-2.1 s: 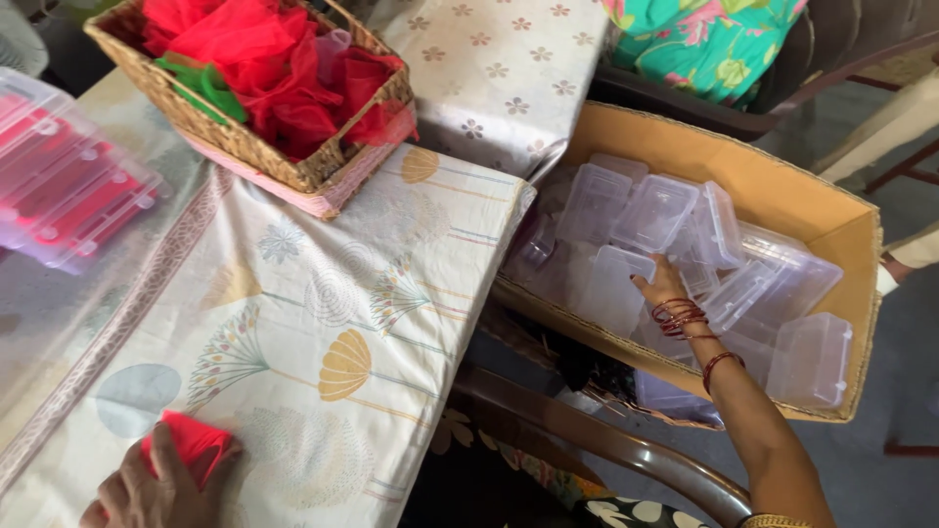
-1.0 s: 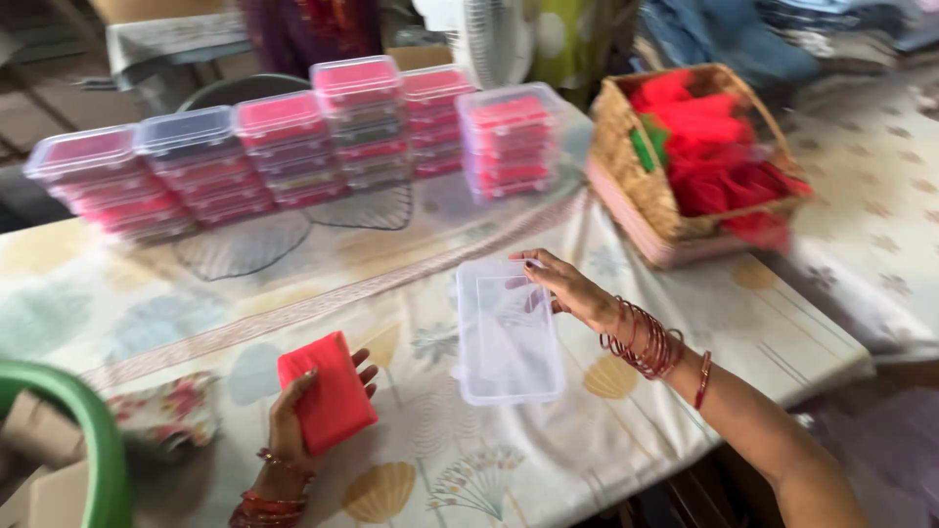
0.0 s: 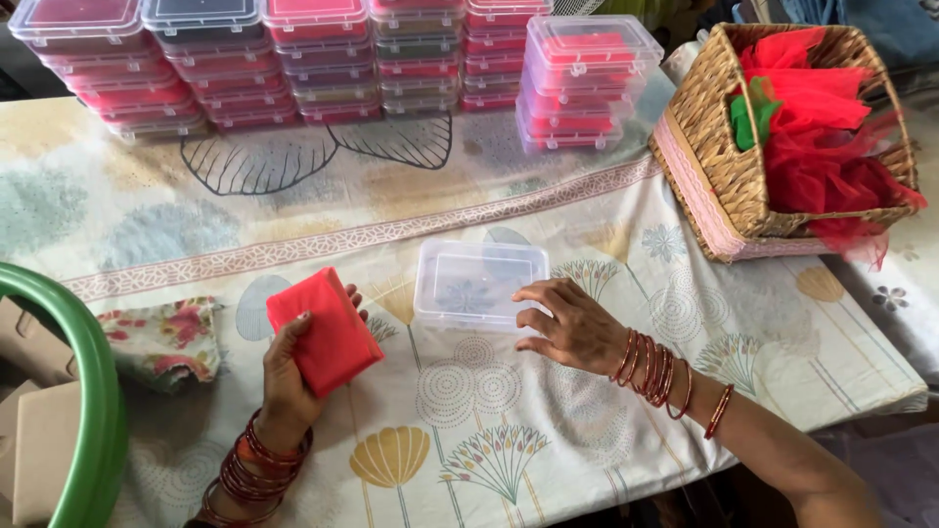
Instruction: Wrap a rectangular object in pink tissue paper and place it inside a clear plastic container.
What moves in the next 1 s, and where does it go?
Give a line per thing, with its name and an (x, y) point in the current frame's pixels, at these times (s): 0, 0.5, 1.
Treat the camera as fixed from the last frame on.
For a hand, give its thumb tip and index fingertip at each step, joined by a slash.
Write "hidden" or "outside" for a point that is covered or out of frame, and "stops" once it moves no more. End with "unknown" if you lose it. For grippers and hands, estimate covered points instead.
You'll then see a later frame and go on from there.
red tissue-wrapped packet: (324, 330) (321, 318) (485, 323)
clear plastic container: (481, 286) (485, 287) (509, 287)
left hand: (307, 316)/(330, 286) (297, 313)/(312, 302) (469, 342)/(494, 286)
right hand: (519, 351)/(524, 322) (559, 283)/(542, 266) (579, 255)/(556, 240)

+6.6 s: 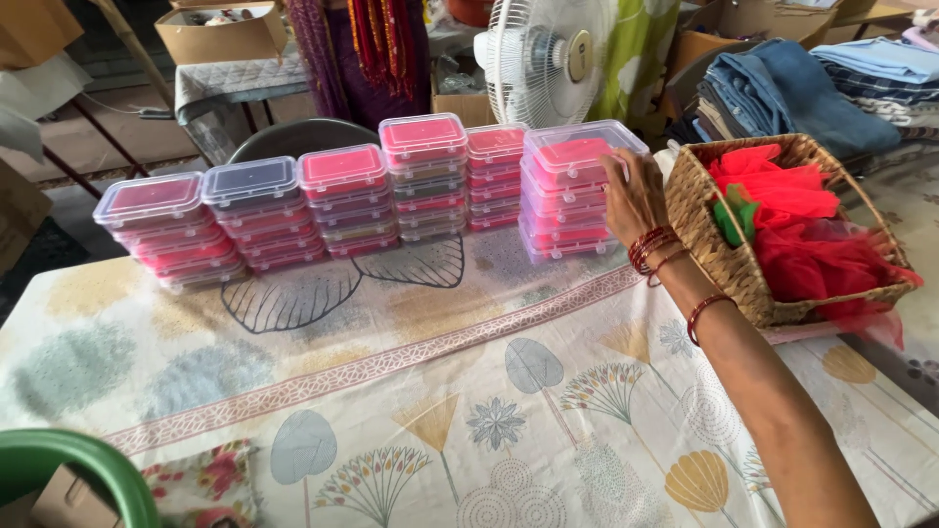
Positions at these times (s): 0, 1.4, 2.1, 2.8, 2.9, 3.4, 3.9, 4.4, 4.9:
red tissue-wrapped packet: (575, 155) (536, 161) stops
clear plastic container: (584, 151) (543, 158) stops
floral cloth: (202, 487) (245, 478) (252, 479) (259, 480) (260, 481) (274, 477) (320, 416) (477, 430) (542, 356)
tan rectangular block: hidden outside outside outside (166, 442) (460, 435) (445, 454) (428, 473) (473, 445)
tan rectangular block: hidden outside outside outside (89, 419) (418, 422) outside stops
left hand: (466, 490)/(500, 525) (279, 442)/(249, 455) (246, 454)/(230, 446) (268, 469)/(248, 459) (272, 473)/(252, 462) (272, 470)/(261, 455) (314, 398)/(306, 384) (539, 509)/(548, 446) (469, 464)/(447, 411)
right hand: (609, 187)/(603, 160) (460, 459)/(442, 443) outside outside (175, 436)/(171, 370) (473, 405)/(471, 379) (468, 457)/(444, 426) (545, 359)/(477, 383) (569, 334)/(552, 324)

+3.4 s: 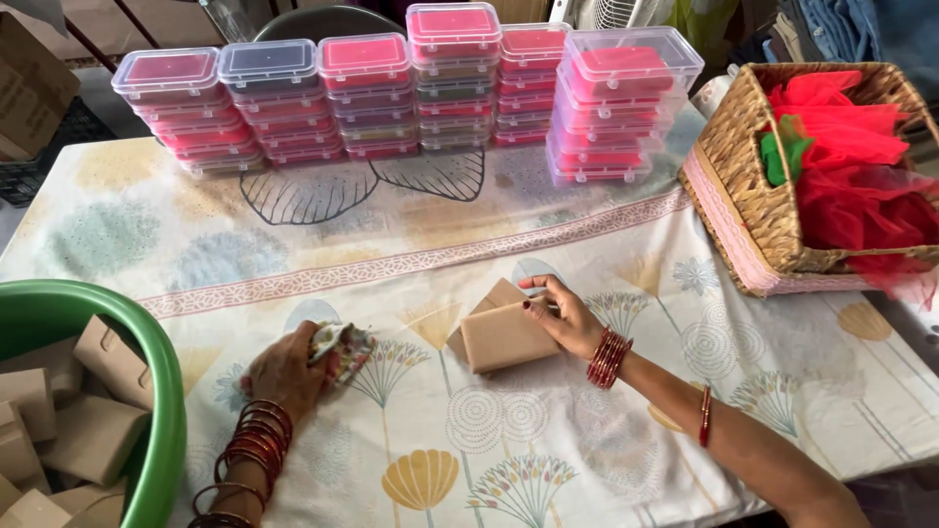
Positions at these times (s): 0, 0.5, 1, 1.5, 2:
floral cloth: (340, 349) (395, 290) (562, 311) (611, 261) (619, 276)
tan rectangular block: (509, 336) (504, 345) (491, 358) (526, 343) (511, 313)
tan rectangular block: (491, 305) (524, 372) stops
left hand: (329, 349)/(319, 335) (376, 283)/(368, 270) (596, 401)/(612, 344) (521, 359)/(502, 310) (531, 337)/(496, 287)
right hand: (525, 309)/(523, 285) (528, 349)/(502, 322) (617, 262)/(542, 281) (635, 246)/(614, 237) (653, 244)/(629, 233)

